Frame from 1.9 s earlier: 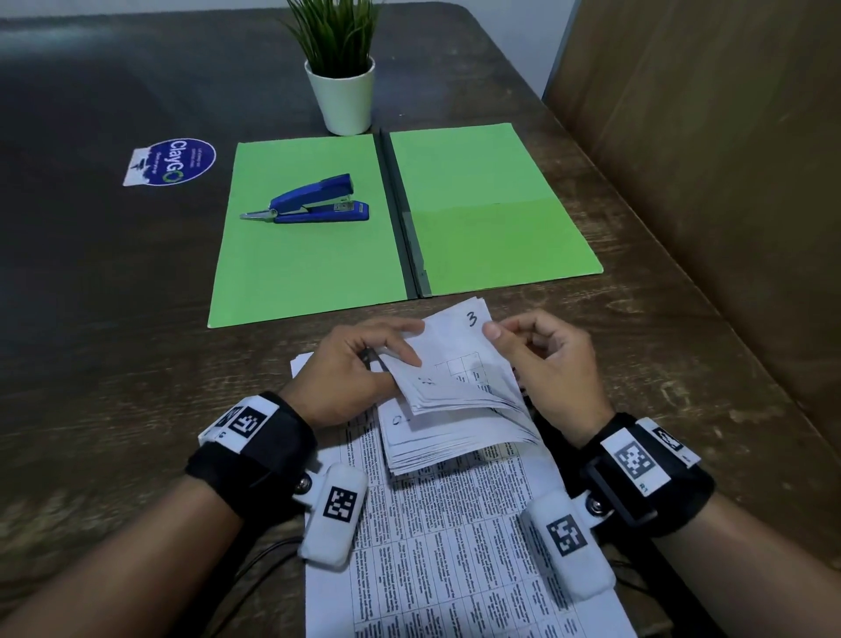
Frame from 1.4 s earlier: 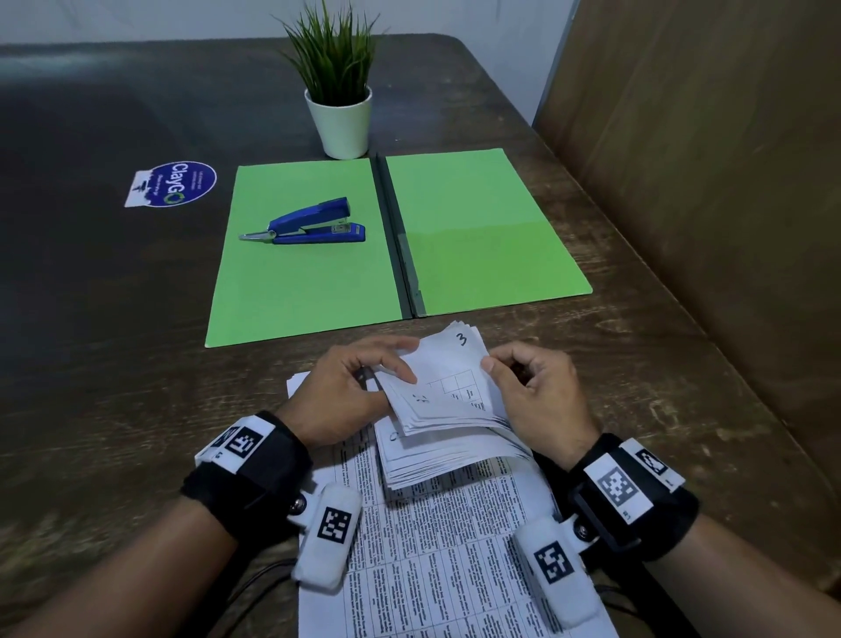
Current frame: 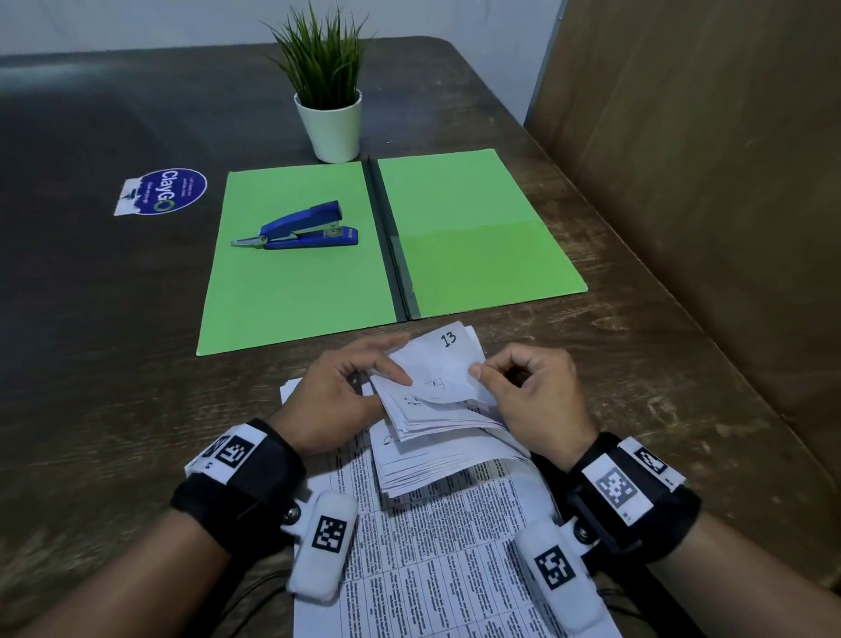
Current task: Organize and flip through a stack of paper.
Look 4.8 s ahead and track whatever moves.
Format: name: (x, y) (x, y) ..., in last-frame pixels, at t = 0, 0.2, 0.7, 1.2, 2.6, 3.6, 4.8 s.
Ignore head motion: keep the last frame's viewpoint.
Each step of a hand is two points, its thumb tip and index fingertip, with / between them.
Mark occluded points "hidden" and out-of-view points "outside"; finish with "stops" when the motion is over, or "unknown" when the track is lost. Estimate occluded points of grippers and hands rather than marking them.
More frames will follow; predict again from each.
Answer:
left hand: (387, 408)/(408, 386) (398, 406)/(410, 384) (402, 400)/(407, 381) (404, 405)/(404, 389) (405, 400)/(409, 371) (411, 397)/(403, 357) (400, 404)/(407, 386)
right hand: (474, 365)/(483, 383) (475, 365)/(473, 382) (467, 370)/(460, 370) (468, 366)/(480, 370) (478, 345)/(469, 378) (477, 348)/(505, 405) (465, 368)/(468, 337)

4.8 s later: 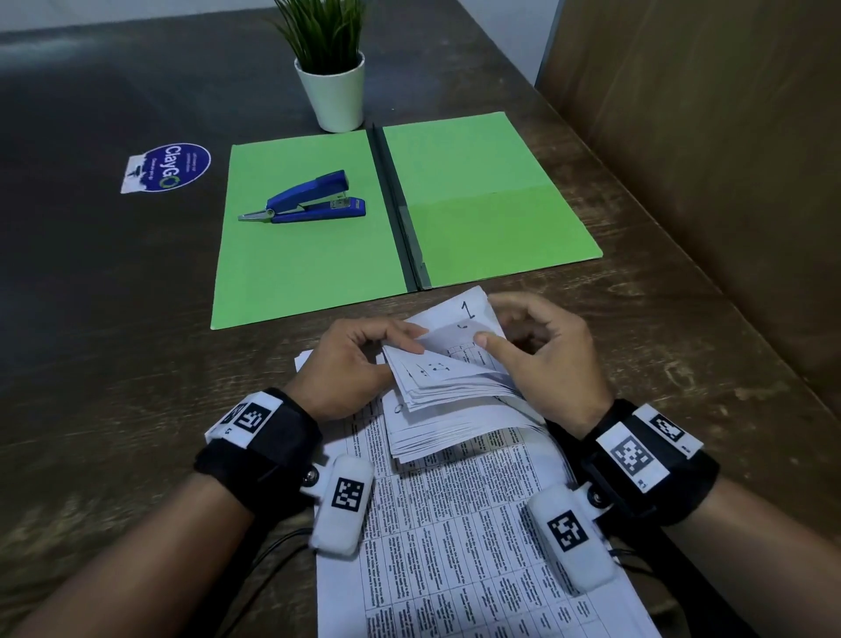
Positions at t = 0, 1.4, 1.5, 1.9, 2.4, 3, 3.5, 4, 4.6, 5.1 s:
stack of printed numbered papers: (460, 487) (461, 489) (462, 489) (460, 488) (462, 487) (461, 489) (459, 487) (457, 482) (453, 477) (443, 476)
printed sheet numbered 1: (463, 313) (457, 336) (458, 336) (457, 332) hidden hidden hidden (459, 332) (463, 319) (465, 327)
left hand: (413, 373)/(420, 355) (404, 374)/(421, 350) (402, 375)/(421, 349) (411, 371)/(424, 350) (420, 375)/(427, 352) (416, 371)/(423, 357) (406, 376)/(420, 357) (410, 351)/(407, 333) (406, 348)/(419, 342) (406, 355)/(410, 348)
right hand: (478, 336)/(480, 304) (479, 339)/(493, 353) (479, 339)/(490, 356) (491, 330)/(482, 316) (472, 349)/(459, 346) (475, 345)/(469, 362) (463, 356)/(445, 360) (470, 345)/(474, 362) (470, 331)/(504, 370) (474, 333)/(446, 330)

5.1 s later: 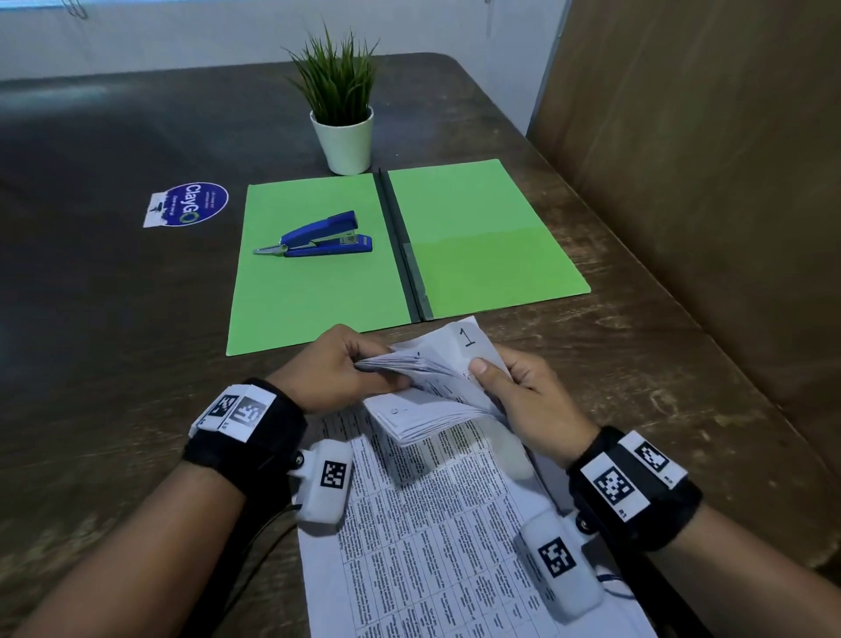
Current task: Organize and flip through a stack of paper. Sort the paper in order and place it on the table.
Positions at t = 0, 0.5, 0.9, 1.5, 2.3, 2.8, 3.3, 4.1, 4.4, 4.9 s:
stack of printed numbered papers: (447, 496) (440, 495) (444, 491) (446, 488) (444, 485) (440, 492) (440, 486) stops
printed sheet numbered 1: (467, 355) (546, 432) (548, 435) (637, 183) (600, 316) (588, 324) stops
printed sheet numbered 2: hidden hidden (423, 364) (424, 362) (431, 354) (423, 360) (419, 353) (455, 379) (493, 400) (634, 328)
left hand: (412, 381)/(415, 374) (401, 381)/(405, 373) (395, 373)/(402, 370) (401, 371)/(407, 369) (395, 371)/(373, 347) (403, 378)/(378, 345) (395, 377)/(388, 355) (394, 376)/(393, 370) stops
right hand: (475, 361)/(449, 358) (528, 386)/(524, 385) (559, 394)/(592, 408) (662, 93)/(660, 112) (492, 296)/(502, 313) (438, 364)/(461, 372) (442, 354)/(445, 364) (475, 352)/(488, 379) (492, 370)/(510, 393) (675, 239)/(665, 264)

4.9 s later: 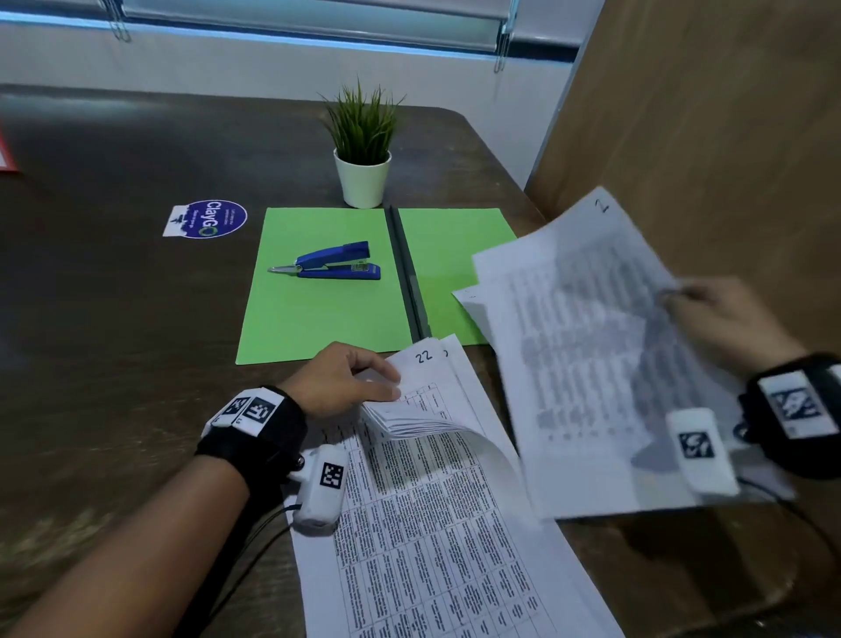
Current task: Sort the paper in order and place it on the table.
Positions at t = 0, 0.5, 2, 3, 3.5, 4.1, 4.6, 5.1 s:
stack of printed numbered papers: (431, 500) (433, 501) (436, 516) (429, 504) stops
printed sheet numbered 2: (618, 368) (597, 270) (576, 362) stops
left hand: (398, 397)/(398, 385) (398, 342)/(401, 378) (382, 401)/(384, 393) (399, 354)/(407, 389) (406, 359)/(374, 397) (407, 361)/(402, 401) (400, 402)/(404, 387) (412, 371)/(413, 386)
right hand: (655, 294)/(646, 315) (590, 249)/(603, 262) (462, 419)/(452, 404) (450, 398)/(469, 402) (458, 385)/(471, 391) (456, 395)/(455, 388) (463, 372)/(469, 368) (447, 396)/(445, 403)

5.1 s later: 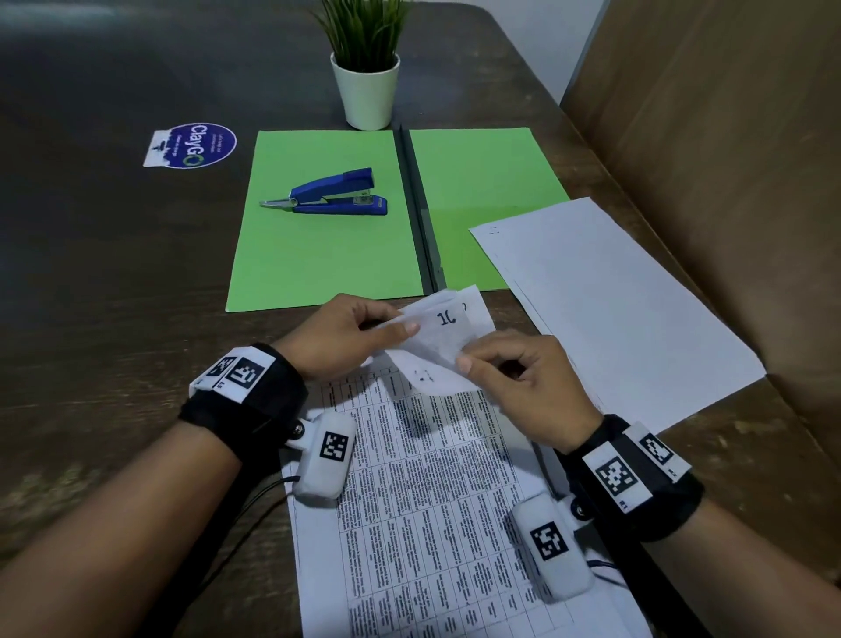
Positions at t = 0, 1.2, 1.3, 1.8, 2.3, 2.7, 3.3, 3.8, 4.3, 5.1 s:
left hand: (419, 323)/(421, 338) (415, 308)/(418, 341) (413, 305)/(418, 337) (407, 352)/(412, 339) (406, 350)/(409, 335) (423, 316)/(416, 335) (407, 354)/(416, 330) stops
right hand: (459, 352)/(457, 359) (475, 351)/(471, 347) (475, 356)/(471, 357) (442, 343)/(451, 340) (462, 328)/(463, 339) (455, 349)/(454, 352) (452, 344)/(468, 361) (460, 341)/(451, 322) (461, 338)/(447, 330) (449, 331)/(455, 304)

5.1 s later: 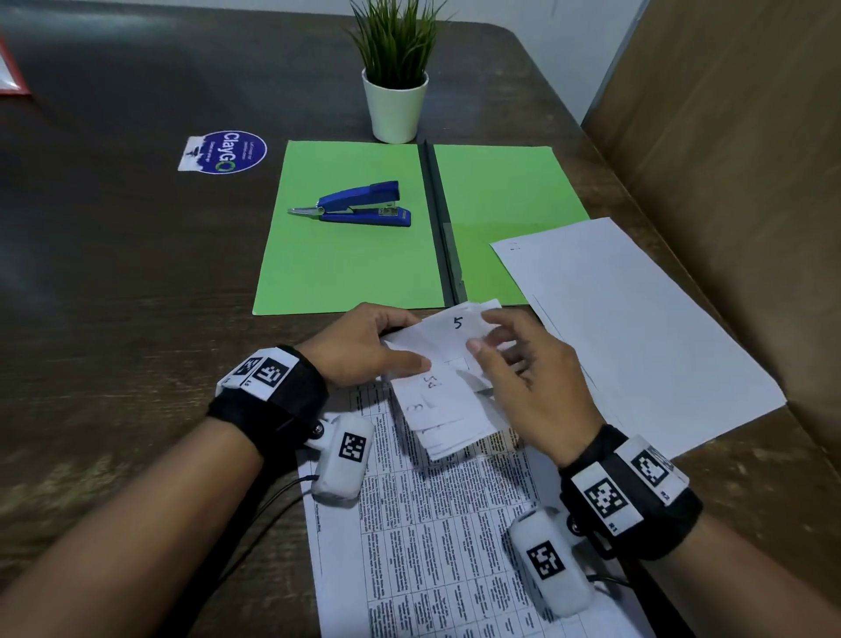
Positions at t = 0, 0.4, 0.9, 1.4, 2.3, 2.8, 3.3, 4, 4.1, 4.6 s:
left hand: (423, 365)/(431, 346) (424, 360)/(435, 341) (430, 350)/(438, 340) (413, 354)/(421, 345) (437, 334)/(425, 354) (429, 344)/(427, 350) (423, 359)/(426, 348) (424, 361)/(408, 326) (426, 362)/(412, 346) (447, 346)/(447, 350)
right hand: (472, 344)/(478, 317) (474, 356)/(482, 372) (480, 353)/(471, 330) (486, 342)/(489, 356) (492, 349)/(480, 348) (478, 349)/(484, 330) (476, 358)/(480, 373) (483, 357)/(482, 363) (482, 357)/(483, 364) (484, 354)/(489, 360)

